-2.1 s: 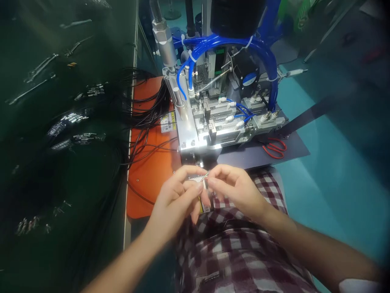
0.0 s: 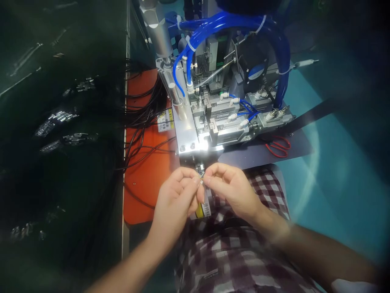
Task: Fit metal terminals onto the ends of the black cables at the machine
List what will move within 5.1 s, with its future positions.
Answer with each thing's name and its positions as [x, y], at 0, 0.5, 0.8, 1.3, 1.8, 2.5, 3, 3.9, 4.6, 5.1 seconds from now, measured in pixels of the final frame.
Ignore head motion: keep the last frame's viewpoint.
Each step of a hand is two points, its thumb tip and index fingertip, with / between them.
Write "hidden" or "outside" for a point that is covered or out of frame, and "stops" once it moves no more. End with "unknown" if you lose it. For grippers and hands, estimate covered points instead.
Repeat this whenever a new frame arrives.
black cable with stripped wire ends: [136, 198] [135, 202] [135, 201] [134, 204] [132, 206] [138, 202] stops
left hand: [199, 176]/[200, 183] [204, 180]/[200, 188] [201, 180]/[202, 187] [201, 178]/[200, 188] [205, 179]/[203, 184] [190, 176]/[200, 169] stops
right hand: [201, 179]/[207, 183] [200, 182]/[208, 184] [203, 181]/[210, 186] [204, 175]/[208, 183] [206, 175]/[211, 182] [204, 164]/[208, 171] [205, 164]/[208, 170] [208, 165]/[208, 170] [204, 164]/[209, 171] [204, 163]/[207, 169]

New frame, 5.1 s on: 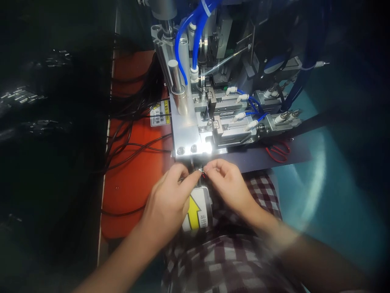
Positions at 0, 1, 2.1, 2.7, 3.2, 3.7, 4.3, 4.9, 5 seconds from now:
black cable with stripped wire ends: [121, 214] [121, 213] [120, 215] [122, 215] [121, 215] [119, 216] [109, 222] [116, 184] [116, 185]
left hand: [185, 183]/[200, 173] [187, 181]/[199, 173] [186, 182]/[200, 173] [186, 182]/[200, 174] [184, 182]/[195, 174] [183, 181]/[196, 175] [175, 185]/[185, 177] [142, 196]/[157, 175] [137, 200]/[152, 174]
right hand: [203, 167]/[207, 174] [209, 175]/[208, 181] [204, 166]/[206, 172] [203, 164]/[210, 176] [204, 165]/[208, 176] [204, 165]/[209, 175] [206, 166]/[209, 179] stops

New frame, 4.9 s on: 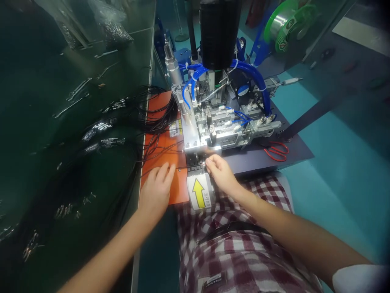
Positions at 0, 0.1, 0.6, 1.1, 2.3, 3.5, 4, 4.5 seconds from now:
black cable with stripped wire ends: [150, 170] [150, 171] [150, 172] [156, 173] [154, 155] stops
black cable with stripped wire ends: hidden hidden hidden hidden [119, 203] [146, 181] [154, 175] [150, 183]
left hand: [165, 179]/[174, 167] [162, 183]/[171, 166] [164, 181]/[173, 167] [165, 181]/[175, 168] [113, 235]/[117, 238] [195, 192]/[197, 195] [207, 171]/[208, 176] [205, 175]/[200, 180]
right hand: [205, 159]/[210, 168] [206, 160]/[211, 169] [203, 159]/[209, 168] [241, 192]/[242, 195] unknown

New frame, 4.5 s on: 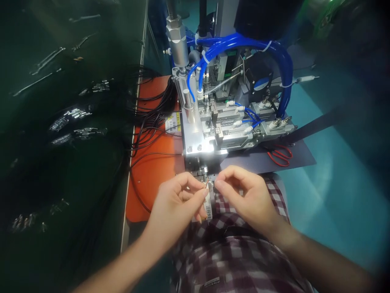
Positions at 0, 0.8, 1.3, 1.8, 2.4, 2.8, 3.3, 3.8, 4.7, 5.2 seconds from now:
black cable with stripped wire ends: [140, 199] [139, 200] [141, 191] [142, 191] [149, 188] [148, 188] [147, 189] [146, 189] [145, 193] [145, 195]
left hand: [211, 190]/[204, 194] [211, 189]/[202, 194] [210, 186]/[211, 187] [210, 186]/[209, 190] [216, 183]/[212, 190] [215, 184]/[211, 190] [214, 184]/[211, 191] [219, 197]/[213, 199] [209, 183]/[206, 190] [209, 183]/[206, 189]
right hand: [216, 182]/[218, 187] [208, 188]/[214, 192] [212, 186]/[216, 193] [211, 188]/[215, 195] [216, 181]/[221, 187] [216, 184]/[220, 189] [214, 184]/[220, 191] [216, 191]/[219, 194] [211, 182]/[214, 186] [208, 181]/[214, 187]

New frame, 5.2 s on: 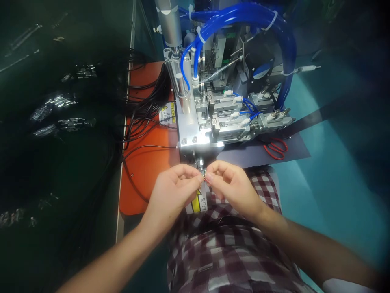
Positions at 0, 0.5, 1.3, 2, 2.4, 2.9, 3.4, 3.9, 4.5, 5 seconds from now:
left hand: [204, 176]/[201, 182] [204, 176]/[200, 183] [192, 165]/[198, 165] [189, 168]/[200, 163] stops
right hand: [202, 174]/[209, 181] [203, 172]/[205, 176] [203, 158]/[207, 165] [203, 158]/[207, 165] [204, 159]/[206, 165] [204, 160]/[206, 165] [206, 161]/[207, 166] [204, 160]/[206, 165] [204, 159]/[206, 166] [207, 164]/[207, 167]

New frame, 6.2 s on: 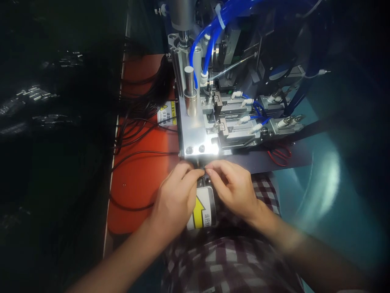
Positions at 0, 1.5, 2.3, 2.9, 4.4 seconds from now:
right hand: [210, 172]/[206, 172] [213, 171]/[213, 175] stops

